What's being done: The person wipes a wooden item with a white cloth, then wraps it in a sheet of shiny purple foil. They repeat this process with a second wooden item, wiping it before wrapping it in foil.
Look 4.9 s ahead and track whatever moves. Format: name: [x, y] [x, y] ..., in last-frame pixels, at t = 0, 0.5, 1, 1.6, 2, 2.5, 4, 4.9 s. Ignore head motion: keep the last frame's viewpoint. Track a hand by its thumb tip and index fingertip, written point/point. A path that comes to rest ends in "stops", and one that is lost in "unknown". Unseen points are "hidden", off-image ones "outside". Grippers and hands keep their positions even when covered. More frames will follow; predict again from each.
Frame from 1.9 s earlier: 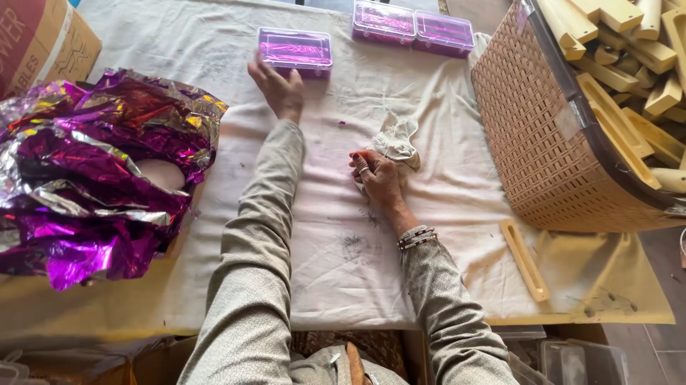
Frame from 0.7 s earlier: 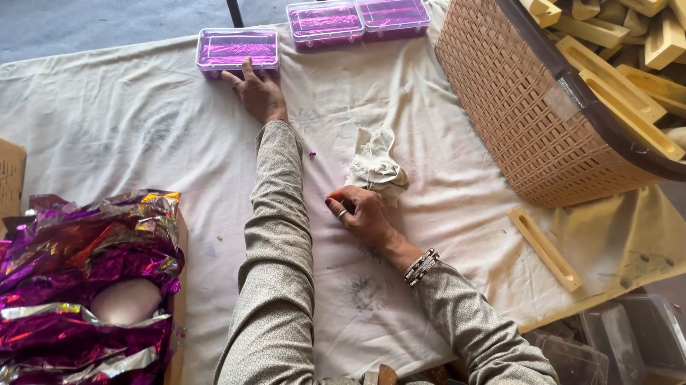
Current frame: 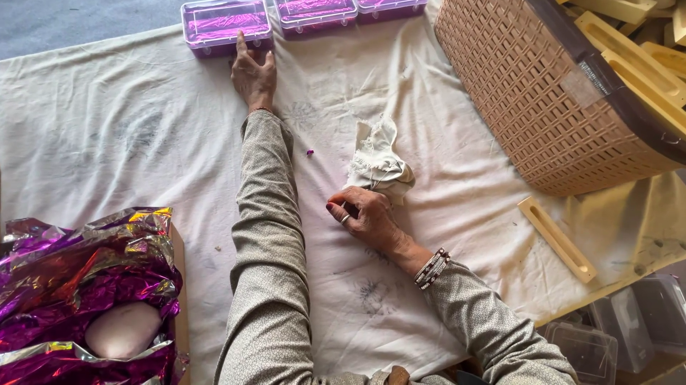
clear plastic box with purple contents: [226, 25] [235, 15] [245, 12] [253, 17] stops
white cloth: [378, 158] [378, 158] [378, 158] [378, 158] [390, 154] [402, 146] [405, 166] [455, 208]
left hand: [267, 57]/[235, 34] [246, 44]/[211, 24] [261, 46]/[226, 17] [298, 102]/[281, 79] [333, 161]/[326, 130] outside/[396, 372] [307, 196]/[291, 164] [307, 198]/[289, 169]
right hand: [329, 206]/[331, 203] [332, 204]/[334, 201] [333, 199]/[335, 197] [328, 193]/[329, 191] [376, 158]/[396, 136] [385, 154]/[398, 138] [408, 199]/[399, 181] [474, 203]/[490, 176]

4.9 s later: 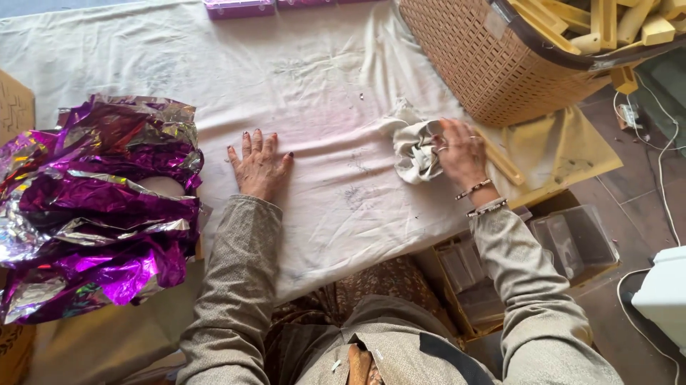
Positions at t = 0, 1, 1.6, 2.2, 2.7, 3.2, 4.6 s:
slotted wooden block: hidden hidden outside [337, 112] [310, 141] stops
left hand: [292, 156]/[274, 135] [283, 144]/[272, 131] [283, 145]/[274, 135] [286, 142]/[270, 127] [288, 146]/[268, 126] stops
right hand: [431, 145]/[440, 120] [501, 19]/[491, 7] [540, 9]/[548, 4] [361, 111]/[364, 107] [384, 158]/[389, 130] [558, 30]/[555, 25] [474, 28]/[503, 12]

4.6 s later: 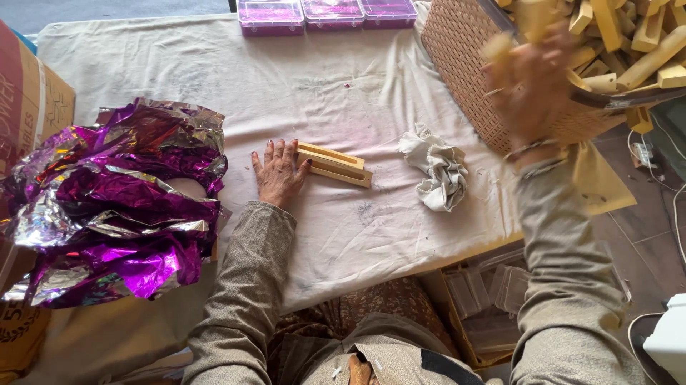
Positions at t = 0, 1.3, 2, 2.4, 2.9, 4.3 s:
white cloth: [436, 168] [436, 168] [436, 168] [436, 168] [436, 168] [373, 111]
slotted wooden block: [340, 174] [340, 174] [340, 174] [340, 174] [340, 174] [314, 143]
slotted wooden block: [330, 156] [330, 156] [330, 156] [330, 156] [330, 156] [306, 137]
slotted wooden block: [533, 21] [390, 127] [390, 127] [390, 127] [390, 127] [406, 103]
slotted wooden block: [498, 59] [395, 142] stops
pair of slotted wooden blocks: hidden [606, 24] [591, 13] [582, 15] [445, 123] [463, 135]
right hand: [498, 61]/[528, 47] [614, 27]/[616, 13] [560, 38]/[596, 29] [560, 34]/[622, 6] [447, 127]/[464, 106] [387, 135]/[385, 113]

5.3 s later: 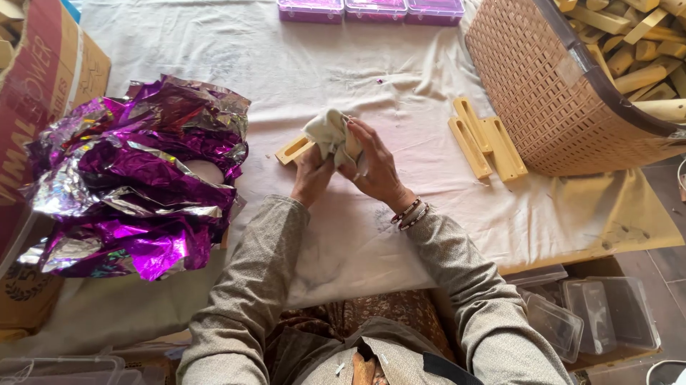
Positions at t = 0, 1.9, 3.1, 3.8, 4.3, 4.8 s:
white cloth: [334, 137] [343, 151] [378, 143] [374, 144] [350, 168] [333, 181]
slotted wooden block: hidden [318, 147] [335, 139] [339, 142] [368, 150] [364, 144]
slotted wooden block: [293, 149] [293, 149] [303, 139] stops
left hand: [340, 156]/[341, 151] [347, 160]/[343, 150] [335, 154]/[329, 143] [322, 149]/[319, 148] [348, 163]/[353, 163] [355, 149]/[359, 147]
right hand: [345, 159]/[356, 124] outside [368, 148]/[375, 126] [371, 150]/[371, 131] [333, 173]/[336, 151] [342, 162]/[344, 153]

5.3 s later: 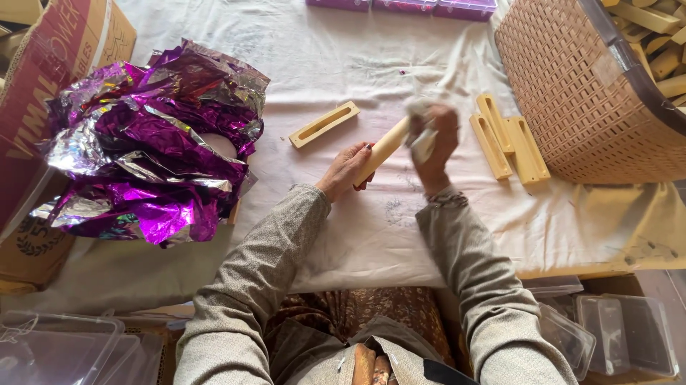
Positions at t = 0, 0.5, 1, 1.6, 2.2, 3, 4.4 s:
white cloth: [421, 128] [422, 121] [398, 137] [371, 155] [398, 135] [352, 164] [426, 122]
slotted wooden block: [383, 151] [387, 153] [381, 162] [338, 139] [381, 146] [407, 141] [385, 177]
slotted wooden block: [323, 124] [323, 124] [323, 124] [323, 124] [323, 124] [323, 124] [342, 110]
left hand: [369, 150]/[380, 153] [374, 153]/[383, 153] [377, 157]/[382, 158] [350, 140]/[336, 124] [367, 148]/[369, 153] [364, 157]/[367, 154] [322, 132]/[319, 122]
right hand: [417, 114]/[423, 119] [411, 111]/[419, 115] [385, 129]/[395, 125] [362, 157]/[370, 130] [393, 130]/[399, 115] [356, 156]/[360, 147] [422, 114]/[431, 114]

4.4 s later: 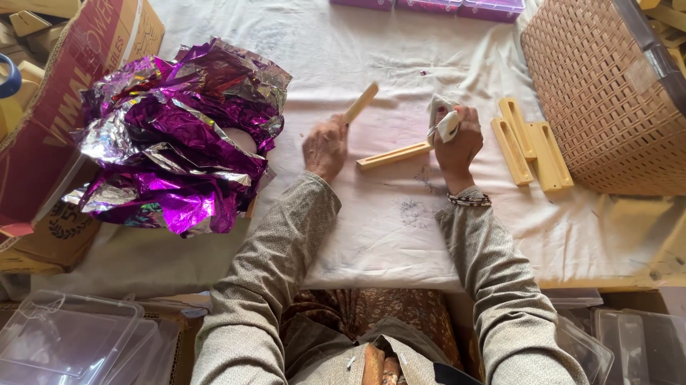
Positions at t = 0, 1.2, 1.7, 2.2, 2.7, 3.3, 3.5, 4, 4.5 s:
white cloth: [443, 120] [443, 129] [421, 138] [397, 149] [402, 147] [401, 137] [408, 155] [384, 157] [374, 169]
slotted wooden block: [358, 106] [405, 152] [395, 155] [370, 114] [370, 139] [417, 123] [395, 157] [433, 136] [430, 142]
left hand: [338, 128]/[335, 119] [388, 149]/[395, 152] [384, 148]/[392, 152] [382, 150]/[380, 131] [374, 137]/[372, 135] [380, 146]/[384, 147] [391, 153]/[400, 157] [385, 156]/[391, 161] [390, 167]/[387, 159]
right hand: [440, 112]/[449, 112] [424, 120]/[433, 122] [408, 127]/[418, 127] [382, 150]/[398, 124] [399, 146]/[399, 127] [399, 137]/[413, 122] [394, 148]/[406, 137] [381, 156]/[389, 147] [386, 151]/[383, 154]

